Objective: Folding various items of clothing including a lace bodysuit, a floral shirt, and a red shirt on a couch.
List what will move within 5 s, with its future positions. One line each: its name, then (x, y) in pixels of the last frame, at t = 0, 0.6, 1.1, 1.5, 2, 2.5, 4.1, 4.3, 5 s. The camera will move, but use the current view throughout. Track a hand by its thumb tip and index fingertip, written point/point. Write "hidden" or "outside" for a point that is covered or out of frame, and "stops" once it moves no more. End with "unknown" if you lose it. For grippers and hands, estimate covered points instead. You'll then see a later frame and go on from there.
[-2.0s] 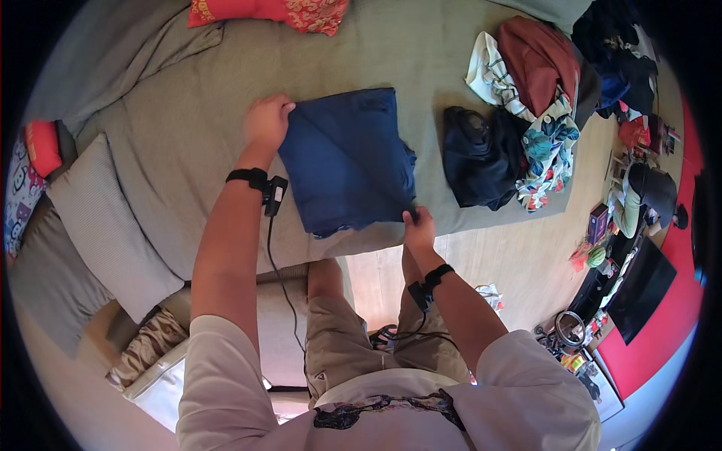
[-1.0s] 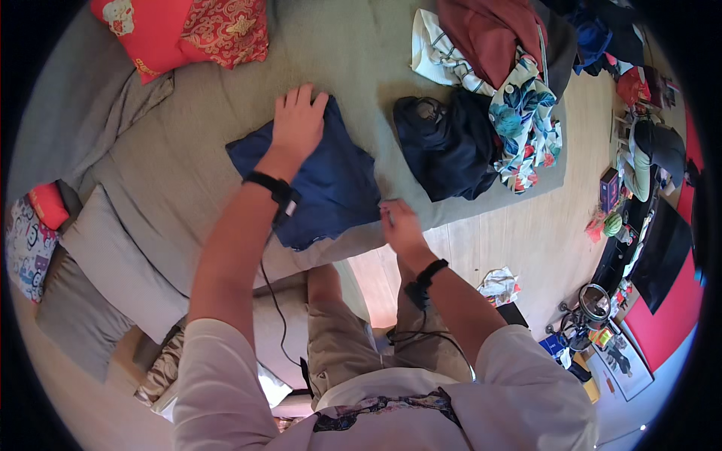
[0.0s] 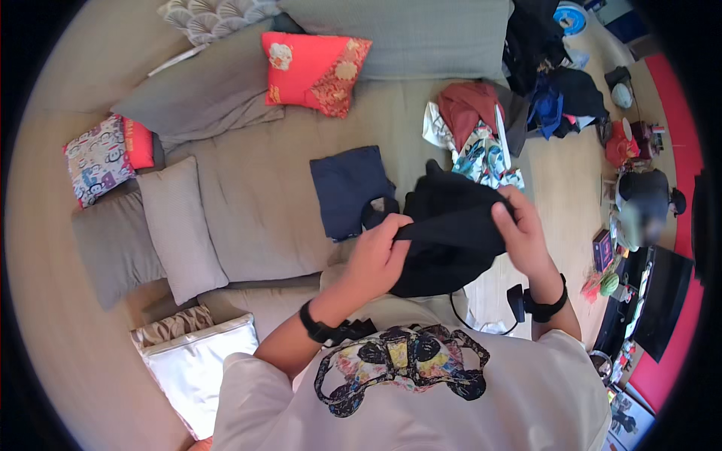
black lace bodysuit: (449, 231) (274, 109) (212, 63) (230, 139) (264, 129) (229, 139) (345, 279) (345, 253) (238, 232)
left hand: (408, 241)/(409, 226) (120, 180)/(103, 179) unknown
right hand: (486, 210)/(481, 196) (514, 53)/(478, 10) unknown

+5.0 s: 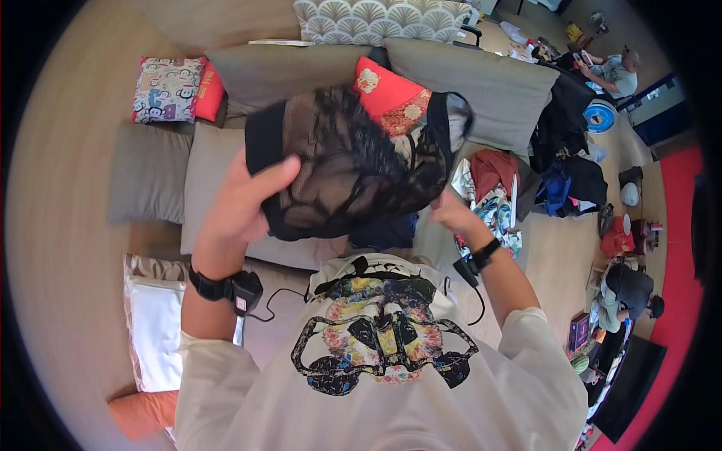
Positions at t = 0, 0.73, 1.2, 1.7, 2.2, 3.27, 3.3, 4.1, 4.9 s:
black lace bodysuit: (355, 169) (341, 264) (297, 186) (318, 203) (317, 209) (318, 229) (317, 227) (327, 220) (322, 232)
left hand: (292, 162)/(301, 128) (256, 279)/(262, 252) (226, 160)/(227, 160) (296, 258)/(288, 259) (286, 263)/(287, 268) (280, 283)/(283, 286) (274, 268)/(277, 271) (303, 249)/(294, 256) (301, 259)/(296, 256)
right hand: (429, 197)/(417, 173) (434, 280)/(425, 269) (349, 147)/(359, 129) (362, 232)/(369, 227) (372, 226)/(377, 231) (378, 246)/(378, 251) (375, 234)/(374, 239) (360, 229)/(371, 228) (356, 242)/(361, 234)

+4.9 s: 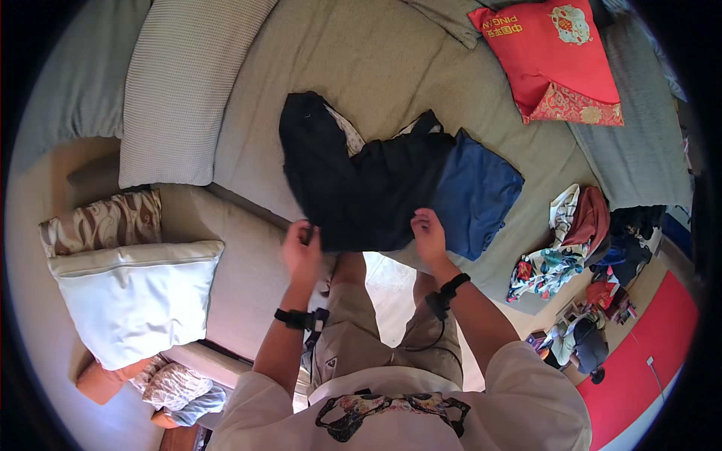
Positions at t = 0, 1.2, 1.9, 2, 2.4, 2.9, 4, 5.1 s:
black lace bodysuit: (363, 189) (386, 179) (399, 206) (413, 208) (468, 246) (452, 184) (459, 190) (459, 190)
white floral shirt: (545, 272) (545, 272) (545, 272) (545, 272) (545, 272) (545, 272) (544, 305) hidden
left hand: (318, 233)/(312, 225) (365, 210)/(346, 196) (401, 230)/(394, 209) (418, 252)/(417, 228) (467, 270)/(470, 238) (432, 224)/(423, 208) (524, 329)/(534, 322) unknown
right hand: (407, 222)/(416, 209) (410, 187)/(438, 176) (434, 227)/(425, 204) (439, 235)/(430, 212) (500, 237)/(474, 222) (477, 224)/(469, 214) (521, 369)/(523, 363) unknown

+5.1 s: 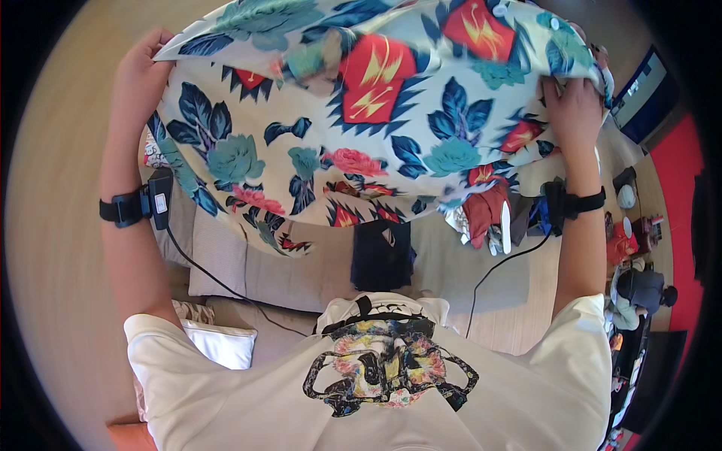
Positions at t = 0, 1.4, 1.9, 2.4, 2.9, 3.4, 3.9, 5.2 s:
white floral shirt: (367, 113) (345, 125) (354, 140) (347, 143) (377, 265) (397, 337) (351, 310) (253, 369)
left hand: (180, 48)/(179, 42) (156, 123)/(150, 118) (126, 134)/(126, 129) (116, 132)/(119, 127) (255, 410)/(257, 407) outside/(312, 450) (332, 280)/(347, 286) (222, 366)/(211, 362)
right hand: (547, 75)/(563, 72) (584, 44)/(579, 36) (603, 58)/(596, 56) (596, 47)/(590, 42) (531, 76)/(522, 62) (500, 168)/(492, 160) (322, 391)/(278, 381) (251, 314)/(240, 313)

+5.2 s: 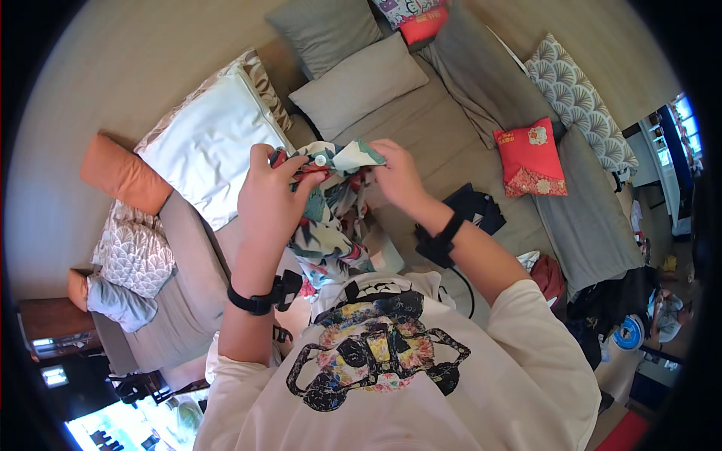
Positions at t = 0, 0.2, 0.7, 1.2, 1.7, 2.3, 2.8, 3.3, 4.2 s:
white floral shirt: (333, 203) (354, 195) (416, 189) (442, 221) (448, 234) (445, 208) (435, 183) (266, 154) (303, 85)
left hand: (308, 173)/(302, 160) (305, 176)/(307, 158) (497, 222)/(510, 212) (531, 289)/(547, 281) (514, 296)/(528, 289) (448, 143)/(445, 143) (454, 136)/(470, 135) (103, 54)/(146, 16) (121, 110)/(135, 95)
right hand: (370, 161)/(361, 151) (410, 146)/(398, 129) (443, 194)/(444, 174) (472, 193)/(464, 172) (486, 190)/(469, 171) (479, 202)/(456, 187) (483, 216)/(484, 205) (365, 195)/(360, 193) (477, 61)/(473, 52)

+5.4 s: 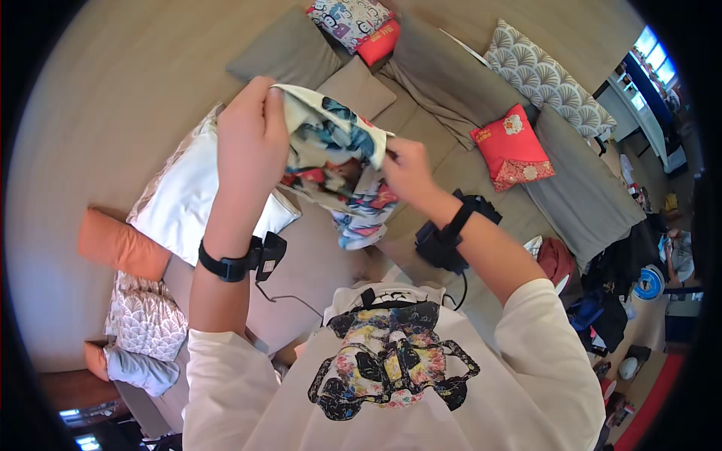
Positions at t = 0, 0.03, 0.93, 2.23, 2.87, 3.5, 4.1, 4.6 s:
white floral shirt: (336, 158) (336, 159) (425, 215) (441, 224) (424, 190) (425, 215) (380, 288) (349, 291)
left hand: (276, 89)/(271, 104) (272, 92)/(268, 108) (496, 293)/(492, 285) (396, 149)/(402, 156) (458, 108)/(461, 102) (333, 181)/(332, 174) (330, 351)/(330, 346) (277, 316)/(273, 314)
right hand: (377, 148)/(373, 137) (382, 145)/(376, 133) (434, 175)/(422, 160) (472, 247)/(462, 235) (408, 250)/(417, 211) (475, 169)/(471, 170) (462, 258)/(457, 253) (441, 271)/(442, 262)

